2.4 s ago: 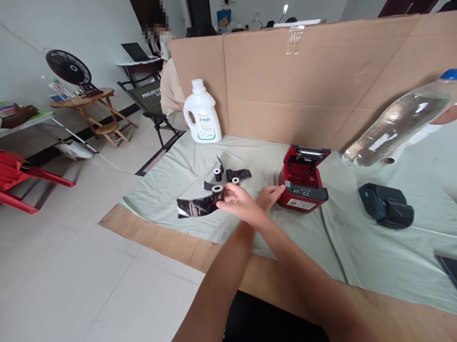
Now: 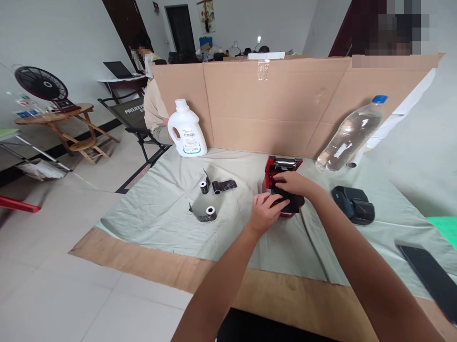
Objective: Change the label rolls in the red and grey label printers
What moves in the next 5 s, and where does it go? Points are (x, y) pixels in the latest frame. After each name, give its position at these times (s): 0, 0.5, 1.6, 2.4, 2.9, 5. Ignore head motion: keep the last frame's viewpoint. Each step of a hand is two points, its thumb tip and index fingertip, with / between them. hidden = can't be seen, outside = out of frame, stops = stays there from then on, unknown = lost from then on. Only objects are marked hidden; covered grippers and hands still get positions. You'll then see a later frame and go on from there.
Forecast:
red label printer: (282, 186) (283, 192) (285, 193) (285, 193) (285, 193) (195, 166)
left hand: (278, 206)/(288, 201) (280, 209)/(289, 206) (275, 203)/(272, 189) (280, 203)/(273, 185) (279, 202)/(266, 182) (175, 170)/(174, 167)
right hand: (279, 183)/(274, 185) (293, 176)/(285, 176) (299, 195)/(285, 190) (298, 199)/(293, 186) (296, 200)/(303, 183) (217, 169)/(221, 156)

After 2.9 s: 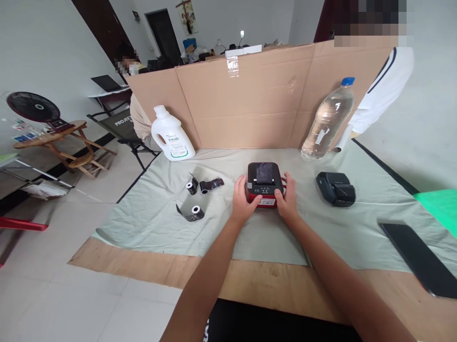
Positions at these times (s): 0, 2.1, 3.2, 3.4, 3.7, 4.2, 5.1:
red label printer: (264, 184) (182, 168) stops
dark grey label printer: (336, 188) (336, 188) (336, 188) (336, 188) (336, 188) (334, 184) (271, 197)
black label roll with white core: (191, 187) (191, 187) (258, 182) (240, 178) (224, 184) (216, 180) (209, 192)
left hand: (260, 194)/(247, 176) (161, 175)/(161, 172) (262, 185)/(261, 177) (242, 179)/(240, 172) (227, 184)/(227, 179) (211, 187)/(213, 180) (258, 201)/(261, 195)
right hand: (276, 190)/(282, 173) (201, 169)/(204, 156) (296, 190)/(293, 187) (295, 190)/(293, 187) (294, 190)/(292, 186) (323, 190)/(353, 179) (262, 207)/(280, 197)

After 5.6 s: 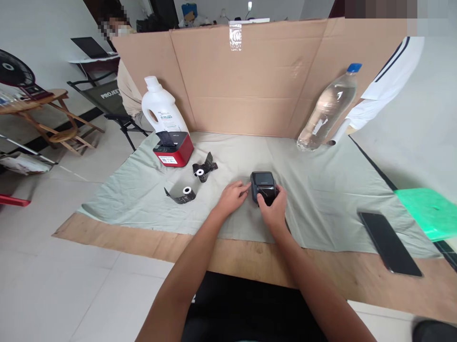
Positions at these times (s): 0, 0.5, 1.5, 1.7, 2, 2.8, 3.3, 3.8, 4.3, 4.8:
right hand: (258, 194)/(274, 185) (267, 192)/(277, 189) (275, 187)/(279, 188) (276, 187)/(279, 187) (281, 187)/(280, 188) stops

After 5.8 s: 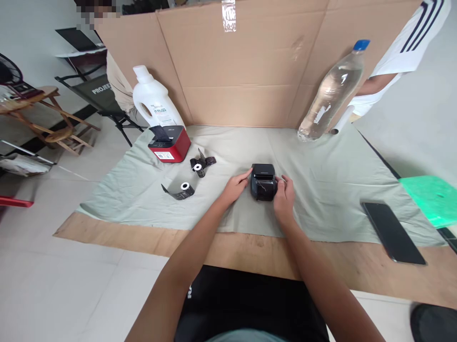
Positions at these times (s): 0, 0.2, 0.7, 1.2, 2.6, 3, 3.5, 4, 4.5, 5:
dark grey label printer: (264, 182) (263, 182) (264, 177) (265, 178) (264, 176) (264, 176) (264, 176) (264, 176) (262, 171) (262, 177)
black label roll with white core: (186, 189) (186, 189) (186, 189) (186, 189) (184, 190) (213, 191) (265, 163) (263, 172) (263, 178) hidden
black label roll with white core: hidden hidden (264, 172) (265, 172) (188, 176) stops
left hand: (245, 180)/(252, 169) (246, 173)/(252, 162) (259, 169)/(260, 167) (262, 172)/(262, 169) (185, 176)/(182, 182) (214, 191)/(212, 188) (257, 179)/(251, 164) (259, 192)/(264, 191) (261, 193)/(264, 194) (261, 202)/(262, 205)
right hand: (282, 181)/(280, 176) (283, 180)/(280, 175) (283, 179)/(281, 175) (284, 176)/(283, 172) (290, 175)/(285, 172) (274, 182)/(272, 176) (263, 163)/(259, 161) (263, 170)/(259, 167) (264, 163)/(262, 160) (269, 168)/(267, 167)

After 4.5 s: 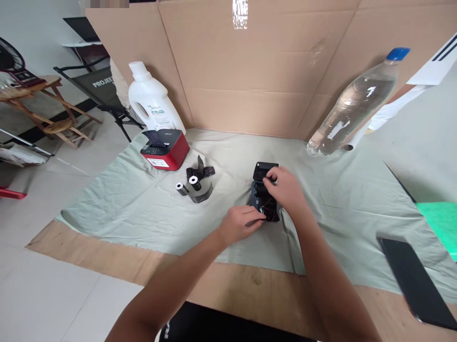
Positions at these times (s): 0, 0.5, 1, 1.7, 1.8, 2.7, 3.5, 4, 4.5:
red label printer: (166, 150) (166, 150) (166, 150) (166, 150) (166, 150) (166, 150) (166, 150) (166, 149) (154, 149)
dark grey label printer: (265, 192) (264, 201) (264, 203) (264, 202) (264, 202) (289, 182) (333, 187) stops
left hand: (262, 219)/(266, 220) (261, 229)/(262, 232) (257, 231)/(257, 237) (257, 232)/(260, 234) (256, 232)/(260, 234) (258, 237)/(261, 236) (166, 165)/(169, 165) (150, 147)/(152, 152) (134, 145)/(141, 144)
right hand: (268, 180)/(266, 176) (272, 189)/(271, 187) (268, 191)/(270, 184) (264, 190)/(271, 178) (262, 188)/(270, 177) (281, 182)/(294, 164) (247, 171)/(249, 156) unknown

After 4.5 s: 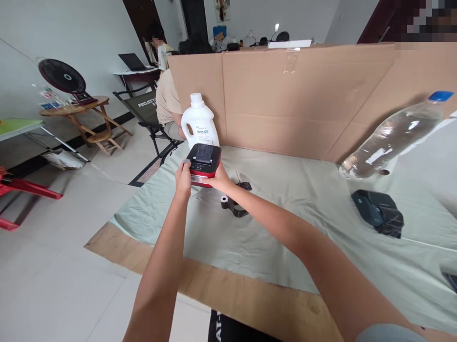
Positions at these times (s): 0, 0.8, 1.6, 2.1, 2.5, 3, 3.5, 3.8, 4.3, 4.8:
red label printer: (204, 164) (309, 202) (303, 200) stops
left hand: (190, 161)/(193, 159) (304, 216)/(292, 194) (303, 217)/(286, 193) (300, 215)/(288, 193) (302, 217)/(293, 198) (304, 217)/(292, 197) (302, 216)/(292, 199) (301, 215)/(292, 200) (299, 215)/(293, 204) (300, 216)/(294, 205)
right hand: (198, 178)/(210, 156) (304, 223)/(327, 196) (302, 219)/(326, 196) (302, 219)/(328, 196) (306, 220)/(332, 200) (306, 220)/(329, 201) (307, 221)/(320, 207) stops

